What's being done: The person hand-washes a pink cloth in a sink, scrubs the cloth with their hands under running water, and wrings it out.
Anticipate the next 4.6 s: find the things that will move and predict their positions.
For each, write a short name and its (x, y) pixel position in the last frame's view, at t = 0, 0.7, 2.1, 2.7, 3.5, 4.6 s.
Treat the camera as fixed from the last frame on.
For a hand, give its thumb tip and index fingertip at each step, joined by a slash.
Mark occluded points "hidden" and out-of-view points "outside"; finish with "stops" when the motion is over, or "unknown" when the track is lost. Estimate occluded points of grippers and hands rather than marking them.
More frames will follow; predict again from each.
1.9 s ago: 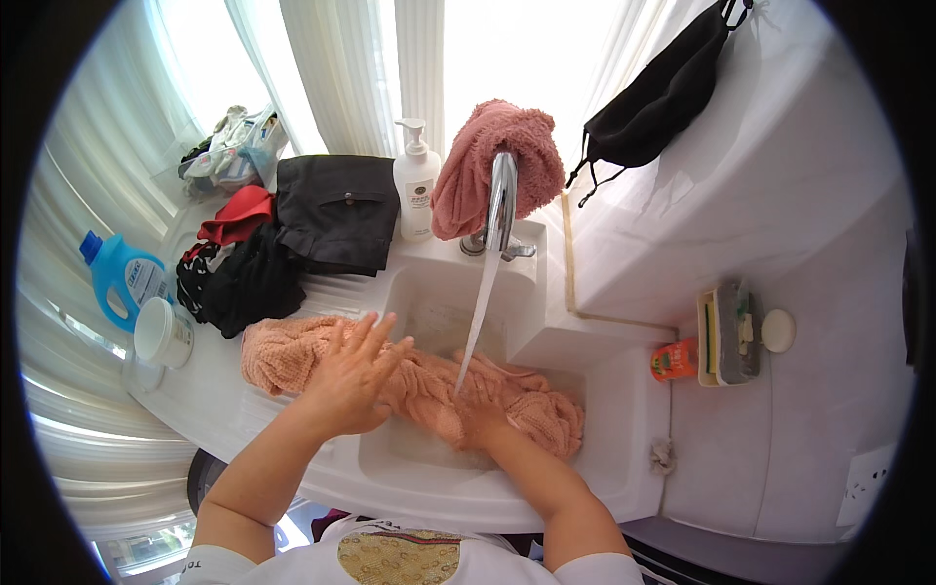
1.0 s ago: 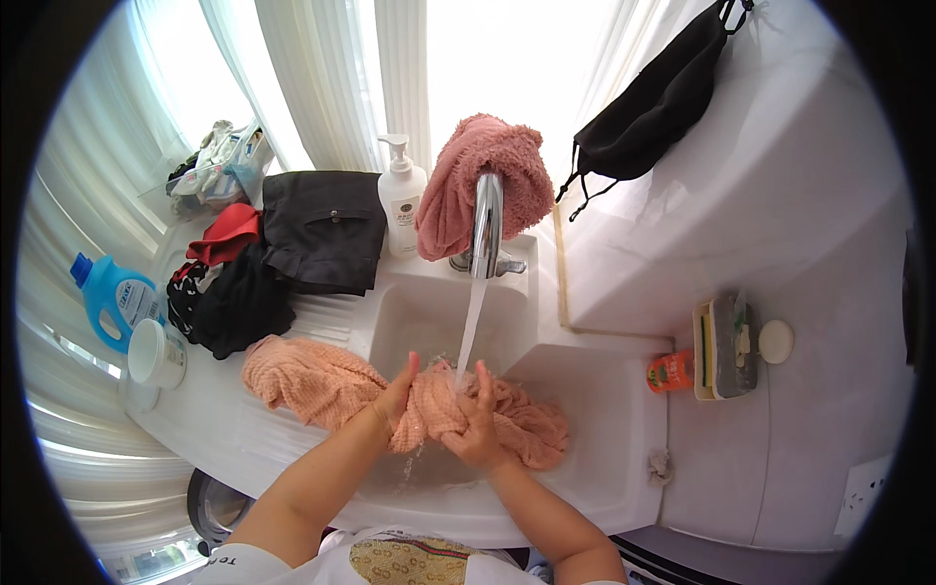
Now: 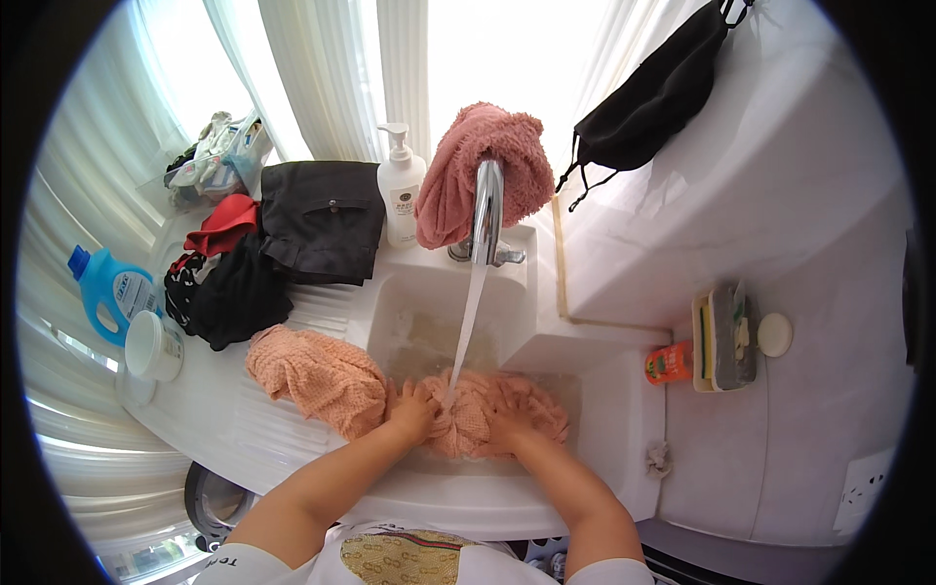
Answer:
left hand: (432, 417)/(432, 394) (455, 388)/(454, 386) (450, 423)/(444, 386) (424, 361)/(443, 372) (435, 376)/(452, 382) (432, 362)/(425, 370)
right hand: (475, 440)/(478, 396) (457, 418)/(468, 395) (461, 445)/(460, 399) (434, 411)/(443, 393) (429, 396)/(445, 388) (436, 404)/(454, 389)

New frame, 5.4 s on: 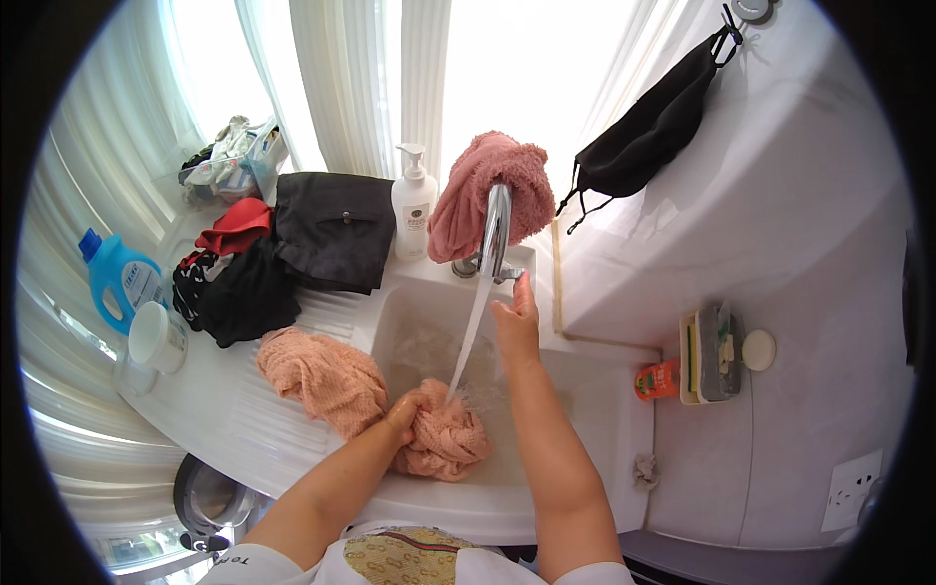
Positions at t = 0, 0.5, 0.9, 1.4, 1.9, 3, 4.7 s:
left hand: (429, 406)/(433, 393) (431, 410)/(424, 389) (415, 374)/(426, 377) (429, 379)/(448, 382) (435, 381)/(430, 390) (414, 370)/(435, 372) (435, 414)/(436, 374)
right hand: (492, 305)/(524, 274) (448, 426)/(460, 386) (419, 419)/(420, 401) (424, 403)/(443, 385) (439, 388)/(441, 390) (430, 424)/(429, 401) (441, 415)/(454, 379)

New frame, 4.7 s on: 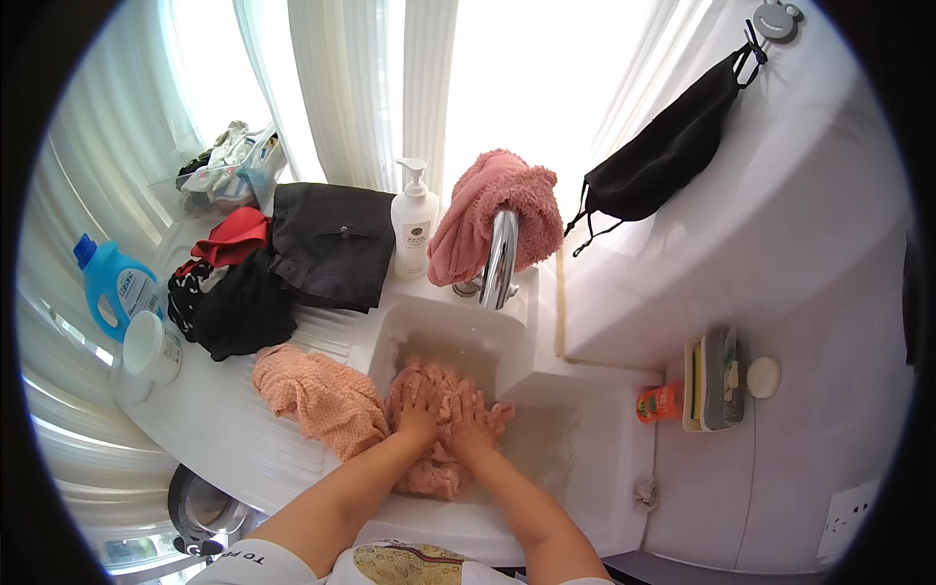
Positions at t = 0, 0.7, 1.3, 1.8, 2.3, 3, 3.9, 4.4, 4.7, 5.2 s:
left hand: (436, 431)/(438, 391) (421, 383)/(437, 385) (429, 385)/(443, 390) (439, 388)/(435, 396) (445, 459)/(452, 415) (412, 386)/(443, 385) (461, 436)/(439, 390) (413, 465)/(405, 445) (427, 425)/(411, 394) (431, 427)/(424, 400)
right hand: (443, 433)/(456, 397) (441, 431)/(438, 407) (423, 423)/(442, 401) (439, 402)/(442, 401) (454, 463)/(466, 414) (414, 444)/(423, 404) (511, 427)/(521, 417) (468, 453)/(472, 420) (508, 446)/(526, 423) (453, 440)/(463, 400)

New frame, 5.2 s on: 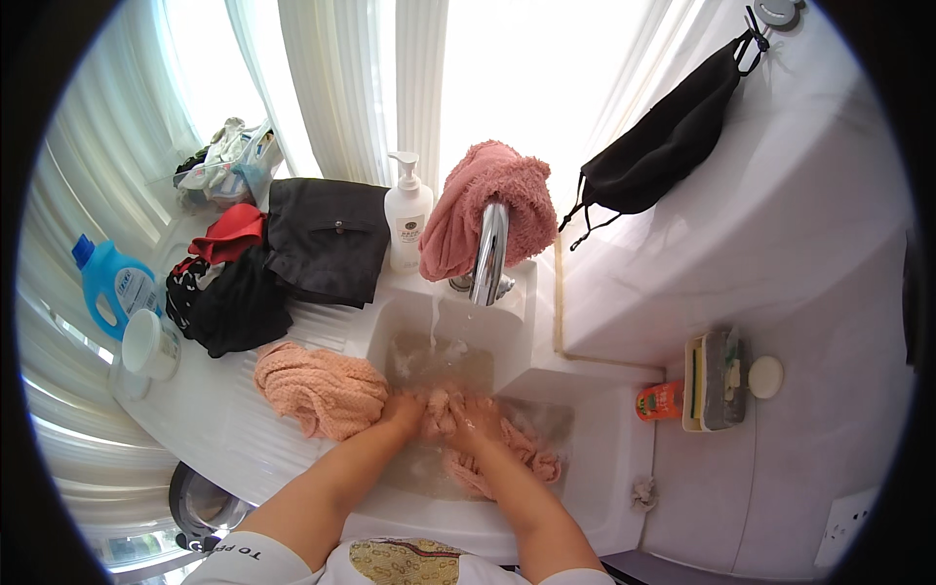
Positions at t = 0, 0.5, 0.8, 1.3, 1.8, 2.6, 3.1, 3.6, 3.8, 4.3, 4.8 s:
peach-pink textured towel: (429, 414) (411, 414) (404, 423) (407, 430) (412, 432) (424, 440) (424, 425) (407, 435) (413, 434) (415, 433) (421, 426)
left hand: (428, 423)/(420, 395) (379, 357)/(442, 368) (414, 377)/(457, 398) (427, 407)/(431, 409) (429, 443)/(423, 422) (442, 452)/(436, 420) (408, 375)/(449, 390) (416, 398)/(436, 409) (436, 415)/(435, 422) (440, 411)/(420, 374) (454, 414)/(451, 377)
right hand: (450, 435)/(460, 395) (423, 430)/(444, 392) (400, 434)/(413, 405) (419, 421)/(429, 415) (462, 441)/(458, 417) (459, 461)/(456, 413) (443, 431)/(451, 409) (422, 425)/(435, 419) (431, 422)/(441, 421) (462, 437)/(489, 404) (478, 416)/(498, 403)

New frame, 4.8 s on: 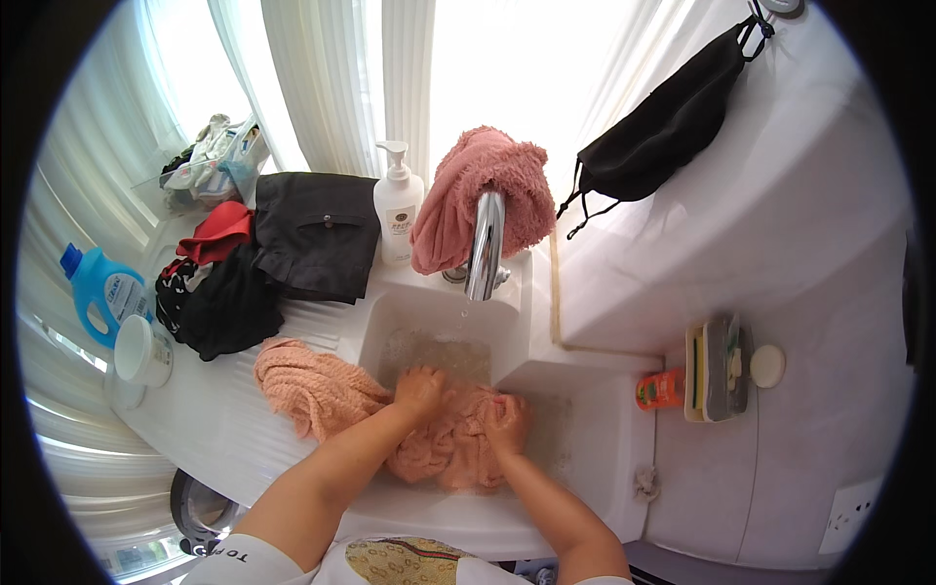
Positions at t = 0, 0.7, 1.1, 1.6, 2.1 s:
left hand: (450, 407)/(445, 370) (425, 384)/(451, 390) (427, 393)/(436, 393) (425, 400)/(439, 416) (429, 421)/(427, 382)
right hand: (475, 409)/(494, 395) (434, 412)/(459, 382) (433, 401)/(449, 391) (444, 395)/(460, 379) (429, 430)/(431, 404)

